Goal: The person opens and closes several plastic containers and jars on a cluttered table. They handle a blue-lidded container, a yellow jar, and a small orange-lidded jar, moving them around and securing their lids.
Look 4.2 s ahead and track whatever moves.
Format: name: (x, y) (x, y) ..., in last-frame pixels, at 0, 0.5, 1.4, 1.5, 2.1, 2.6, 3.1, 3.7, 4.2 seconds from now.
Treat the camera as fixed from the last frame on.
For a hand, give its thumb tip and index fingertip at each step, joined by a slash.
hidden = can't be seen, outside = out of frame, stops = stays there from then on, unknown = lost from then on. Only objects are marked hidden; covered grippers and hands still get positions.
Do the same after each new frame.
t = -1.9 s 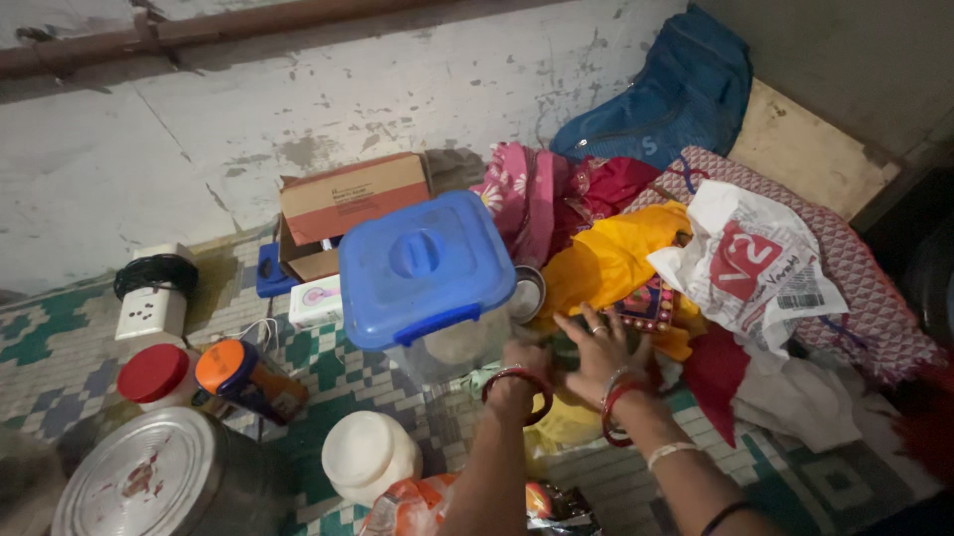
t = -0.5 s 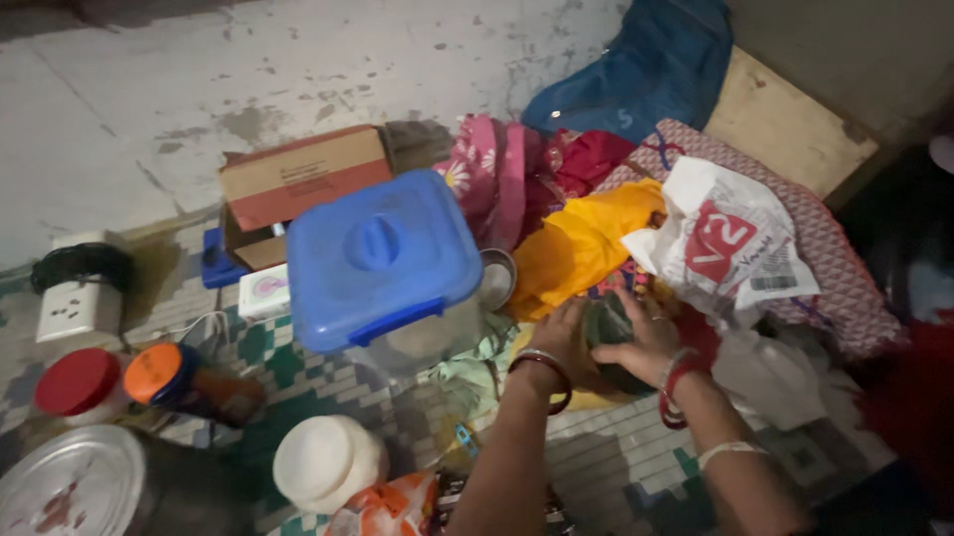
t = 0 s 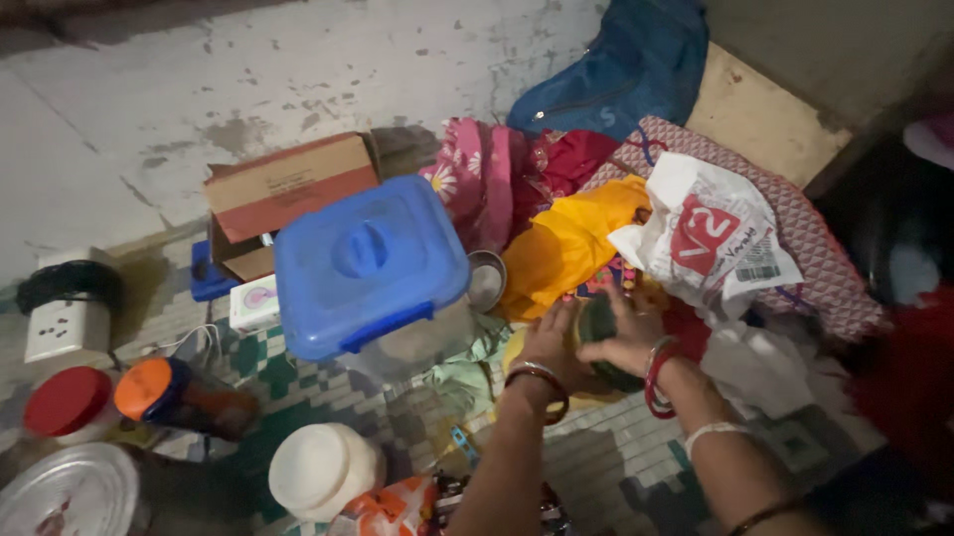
yellow plastic jar: (581, 368) (578, 369) (575, 364) (578, 361) (543, 352) (510, 343) (508, 350) (506, 358) (506, 358)
dark green jar lid: (610, 332) (602, 330) (599, 324) (602, 324) (555, 312) (519, 308) (519, 317) (519, 328) (519, 328)
left hand: (607, 393)/(575, 295) (602, 389)/(568, 294) (593, 381)/(560, 299) (597, 379)/(561, 294) (560, 377)/(530, 293) (532, 371)/(504, 298) (533, 366)/(512, 319) (465, 400)/(428, 337) (305, 367)/(276, 307)
right hand: (580, 347)/(614, 280) (581, 356)/(604, 281) (563, 325)/(608, 273) (567, 333)/(603, 272) (527, 337)/(555, 274) (483, 326)/(527, 275) (478, 318)/(526, 275) (461, 330)/(504, 286) (294, 311)/(318, 262)

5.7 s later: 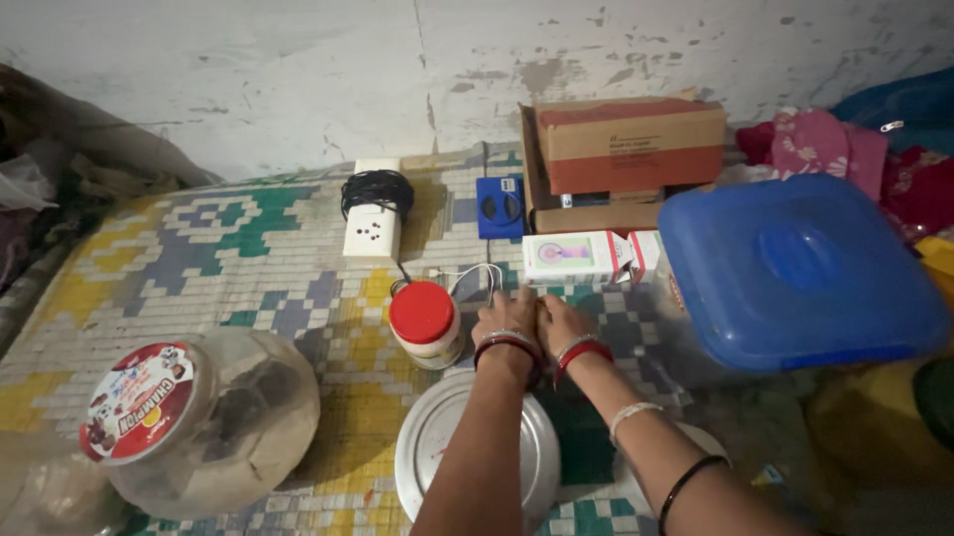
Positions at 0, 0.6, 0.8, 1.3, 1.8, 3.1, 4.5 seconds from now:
small blue-labelled jar: hidden (623, 322) (733, 351) outside outside outside outside
orange and blue jar lid: hidden (640, 285) (773, 295) outside outside outside outside
left hand: (541, 334)/(526, 291) (666, 300)/(612, 257) (794, 332)/(742, 252) outside outside outside outside
right hand: (539, 304)/(542, 303) (642, 264)/(652, 252) (731, 284)/(762, 265) outside outside outside outside

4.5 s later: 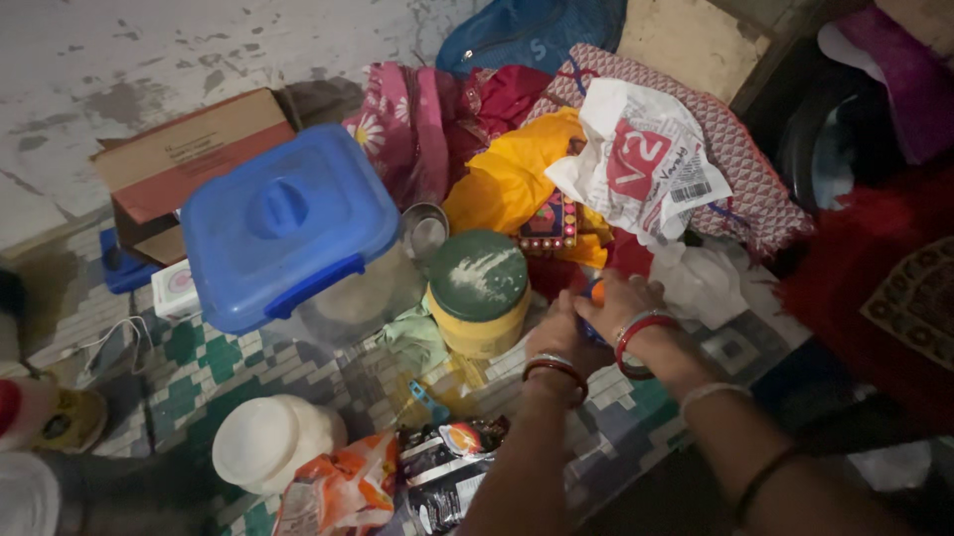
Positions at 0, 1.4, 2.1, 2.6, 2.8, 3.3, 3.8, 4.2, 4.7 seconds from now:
small blue-labelled jar: (590, 328) (573, 347) (575, 360) (567, 347) stops
orange and blue jar lid: (599, 295) (573, 320) (583, 325) (559, 274) (522, 263) (478, 289) (474, 280) stops
black foil packet: (450, 473) (450, 473) (450, 473) (450, 473) (450, 473) (493, 469) (499, 461) (503, 413) (493, 334)
left hand: (621, 348)/(584, 299) (608, 373)/(553, 300) (585, 402)/(551, 318) (582, 385)/(535, 301) (555, 398)/(530, 330) (504, 435)/(494, 426) (498, 422)/(484, 432) (497, 414)/(492, 396) (477, 270)/(483, 275)
right hand: (572, 303)/(605, 276) (555, 346)/(573, 286) (557, 317)/(559, 294) (535, 278)/(553, 249) (499, 283)/(523, 237) (457, 324)/(468, 266) (454, 314)/(455, 261) (442, 294)/(455, 252) (483, 226)/(489, 220)

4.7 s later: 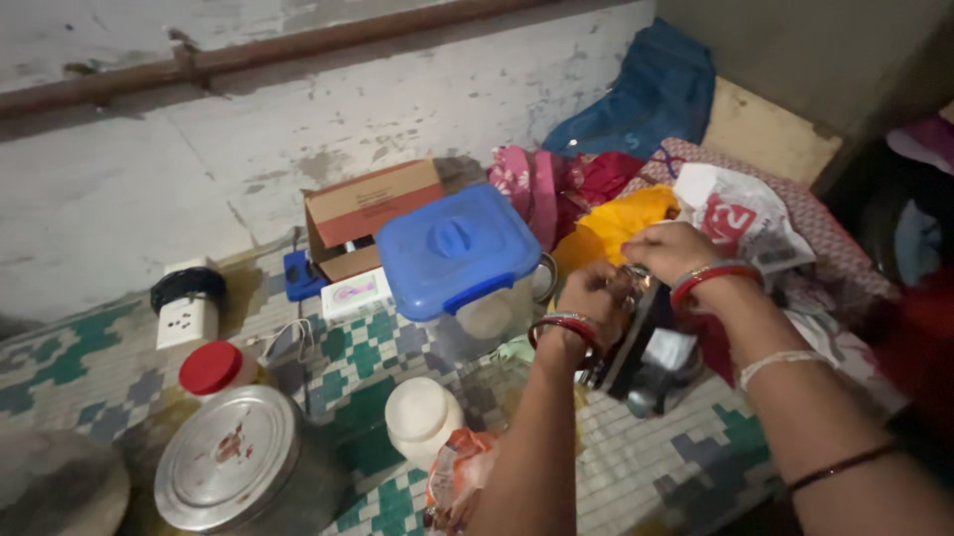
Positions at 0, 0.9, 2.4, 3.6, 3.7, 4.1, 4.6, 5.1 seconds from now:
black foil packet: (632, 333) (689, 309) (777, 290) (741, 280) (740, 274) (735, 272) (730, 287) (735, 287)
left hand: (629, 279)/(632, 285) (655, 259)/(665, 255) (706, 278)/(690, 286) (696, 275)/(686, 279) (689, 261)/(685, 262) (676, 258)/(679, 255) (682, 303)/(674, 292) (678, 318)/(670, 307)
right hand: (628, 254)/(628, 253) (681, 297)/(700, 244) (770, 280)/(752, 262) (720, 272)/(707, 250) (725, 267)/(721, 241) (734, 259)/(741, 260) (738, 268)/(732, 274) (742, 265)/(737, 276)

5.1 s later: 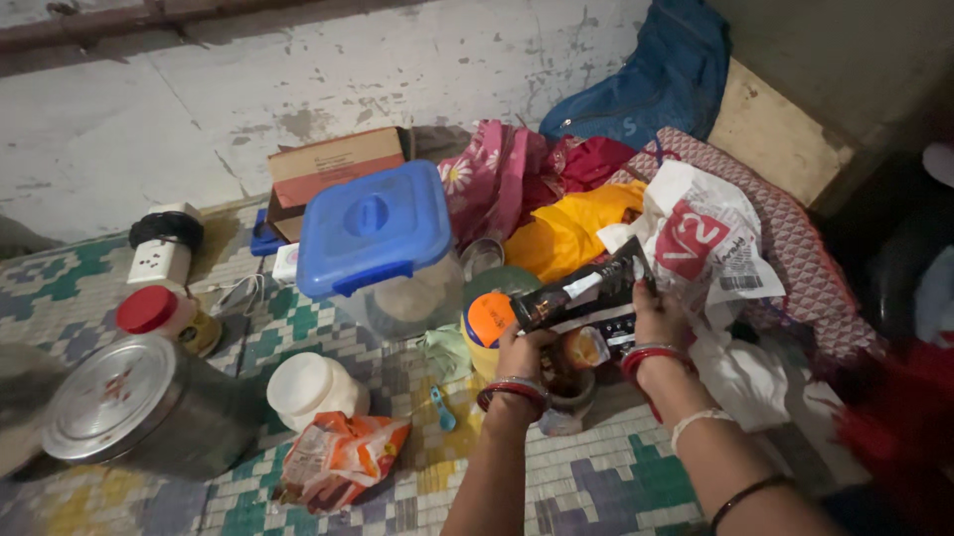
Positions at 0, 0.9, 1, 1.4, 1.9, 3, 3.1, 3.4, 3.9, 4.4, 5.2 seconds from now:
left hand: (549, 331)/(547, 317) (541, 344)/(541, 324) (543, 345)/(544, 327) (540, 346)/(543, 334) (538, 342)/(538, 330) (535, 343)/(539, 338) (536, 345)/(539, 337) (538, 340)/(537, 331) stops
right hand: (639, 282)/(642, 294) (625, 277)/(638, 289) (625, 277)/(638, 292) (625, 277)/(637, 291) (625, 281)/(638, 287) (622, 284)/(643, 286) (622, 282)/(648, 285) (623, 281)/(647, 286) (624, 292)/(650, 297) (615, 294)/(640, 295) (595, 289)/(631, 287)

